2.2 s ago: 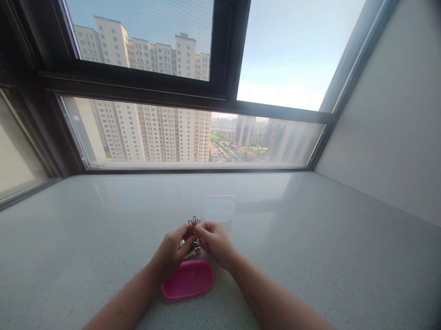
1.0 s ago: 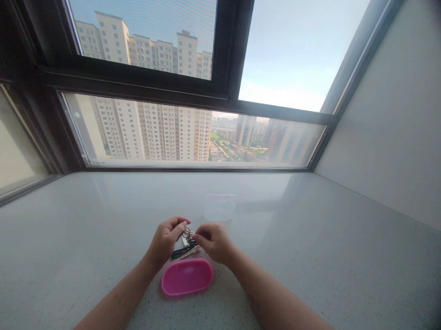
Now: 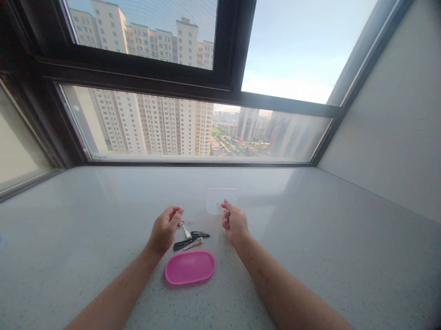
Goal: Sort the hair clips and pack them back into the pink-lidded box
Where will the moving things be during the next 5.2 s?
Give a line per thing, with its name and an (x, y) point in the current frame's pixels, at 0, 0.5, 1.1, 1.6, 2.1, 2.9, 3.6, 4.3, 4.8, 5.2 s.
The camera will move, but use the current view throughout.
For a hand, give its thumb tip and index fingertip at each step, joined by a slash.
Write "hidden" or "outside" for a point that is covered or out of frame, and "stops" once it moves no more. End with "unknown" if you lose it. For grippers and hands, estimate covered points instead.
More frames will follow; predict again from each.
slim beige hair clip: (187, 232) (185, 229) (183, 225) (189, 214) (189, 210) (185, 210) (182, 209) (187, 210) (193, 214) (192, 210)
slim beige hair clip: (193, 244) (193, 244) (192, 237) (201, 211) (200, 212) (202, 211) (204, 213) (202, 213) stops
left hand: (182, 211)/(185, 214) (192, 233)/(193, 234) (187, 230)/(189, 225) (184, 219)/(189, 214) (187, 216)/(191, 211) (191, 213)/(190, 212) (187, 211)/(186, 214) (191, 214)/(192, 213) (194, 216)/(196, 222) (191, 213)/(195, 220)
right hand: (225, 201)/(223, 206) (202, 239)/(192, 236) (198, 237)/(194, 236) (205, 216)/(205, 215) (203, 219)/(199, 218) (203, 214)/(199, 218) (200, 219)/(198, 217) (204, 220)/(198, 221) (200, 218)/(201, 223) (197, 224)/(196, 227)

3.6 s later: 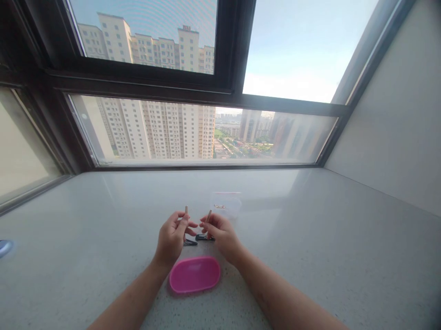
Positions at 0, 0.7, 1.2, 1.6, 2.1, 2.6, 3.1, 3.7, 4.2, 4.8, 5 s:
slim beige hair clip: (186, 214) (192, 215) (197, 219) (197, 214) (196, 217) (198, 219) (194, 217) (193, 217) (195, 215) (196, 218) (197, 219)
left hand: (191, 216)/(190, 218) (196, 219)/(197, 218) (199, 221)/(201, 227) (196, 218)/(199, 225) (194, 218)/(198, 226) (197, 221)/(202, 221) (197, 222)/(200, 221) (196, 220)/(200, 220) (197, 221)/(200, 220) (198, 223)/(202, 223) (198, 223)/(204, 224)
right hand: (204, 224)/(202, 222) (208, 225)/(202, 226) (205, 223)/(206, 229) (201, 229)/(201, 232) (201, 228)/(199, 224) (203, 224)/(199, 223) (203, 222)/(199, 224) (208, 217)/(203, 221) (208, 219)/(202, 219) stops

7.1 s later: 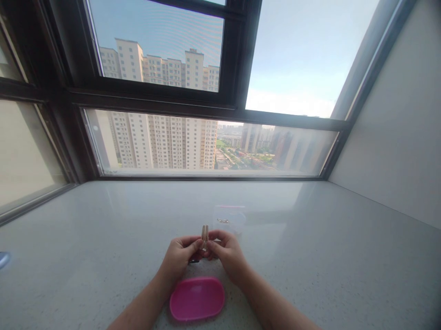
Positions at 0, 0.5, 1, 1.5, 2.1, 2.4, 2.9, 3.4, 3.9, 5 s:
slim beige hair clip: (203, 236) (203, 235) (204, 235) (203, 235) (203, 235) (203, 235) (199, 231) (200, 232) (200, 232) (185, 224)
slim beige hair clip: (207, 235) (207, 235) (207, 235) (207, 235) (208, 235) (208, 236) (209, 235) (209, 235) (209, 236) (219, 231)
left hand: (204, 240)/(208, 238) (204, 241)/(208, 237) (204, 240)/(208, 237) (204, 241)/(208, 237) (204, 241)/(208, 237) (204, 241)/(207, 239) (199, 236)/(202, 239) (199, 236)/(202, 239) (199, 236)/(202, 240) (187, 228)/(189, 227)
right hand: (207, 242)/(204, 239) (207, 243)/(206, 240) (207, 244)/(207, 240) (207, 244)/(206, 240) (206, 244)/(206, 239) (206, 243)/(206, 238) (209, 240)/(206, 241) (209, 239)/(207, 244) (208, 239)/(207, 243) (219, 232)/(216, 235)

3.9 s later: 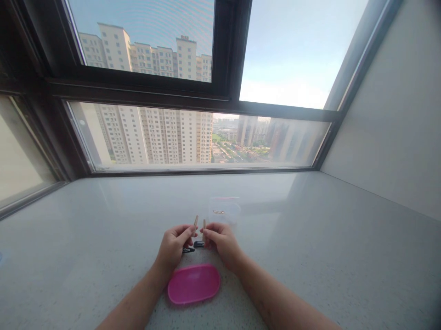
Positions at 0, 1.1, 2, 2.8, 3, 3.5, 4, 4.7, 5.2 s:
slim beige hair clip: (195, 224) (181, 217) (184, 218) (191, 221) (191, 220) (191, 220) (193, 222) stops
slim beige hair clip: (204, 227) (214, 222) (210, 225) (206, 223) (206, 225) (206, 223) (204, 226) (208, 222) (207, 223)
left hand: (194, 228)/(197, 231) (182, 220)/(185, 220) (185, 221)/(188, 221) (195, 229)/(195, 222) (196, 229)/(195, 222) (195, 228)/(196, 224) stops
right hand: (204, 230)/(202, 234) (214, 222)/(211, 226) (211, 223)/(206, 229) (203, 234)/(203, 227) (201, 234)/(202, 230) (204, 230)/(203, 229) (201, 234)/(200, 232) (206, 228)/(201, 229) (209, 225)/(203, 231)

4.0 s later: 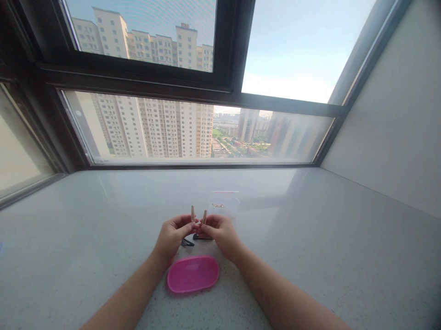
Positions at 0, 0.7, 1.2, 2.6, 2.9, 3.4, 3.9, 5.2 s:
right hand: (201, 226)/(199, 225) (206, 220)/(201, 221) (208, 218)/(202, 223) (203, 225)/(198, 223) (202, 226)/(197, 222) (201, 228)/(197, 223) (200, 227)/(200, 226) (201, 223)/(201, 223)

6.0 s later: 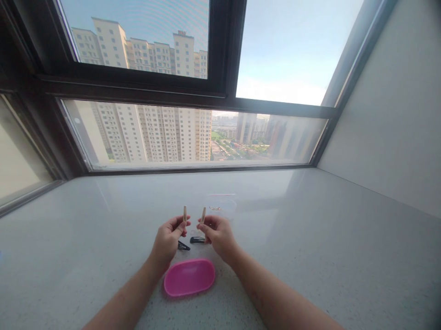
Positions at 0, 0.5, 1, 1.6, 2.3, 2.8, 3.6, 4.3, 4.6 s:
left hand: (189, 222)/(190, 216) (190, 223)/(193, 218) (192, 224)/(195, 218) (191, 223)/(194, 217) (193, 224)/(196, 218) (189, 222)/(192, 217) (186, 220)/(181, 206) (186, 221)/(184, 207) (188, 223)/(192, 218)
right hand: (199, 225)/(198, 223) (198, 226)/(197, 225) (198, 225)/(197, 224) (197, 227)/(195, 226) (196, 227)/(195, 227) (198, 226)/(196, 224) (201, 226)/(208, 204) (199, 228)/(205, 208) (198, 231)/(203, 211)

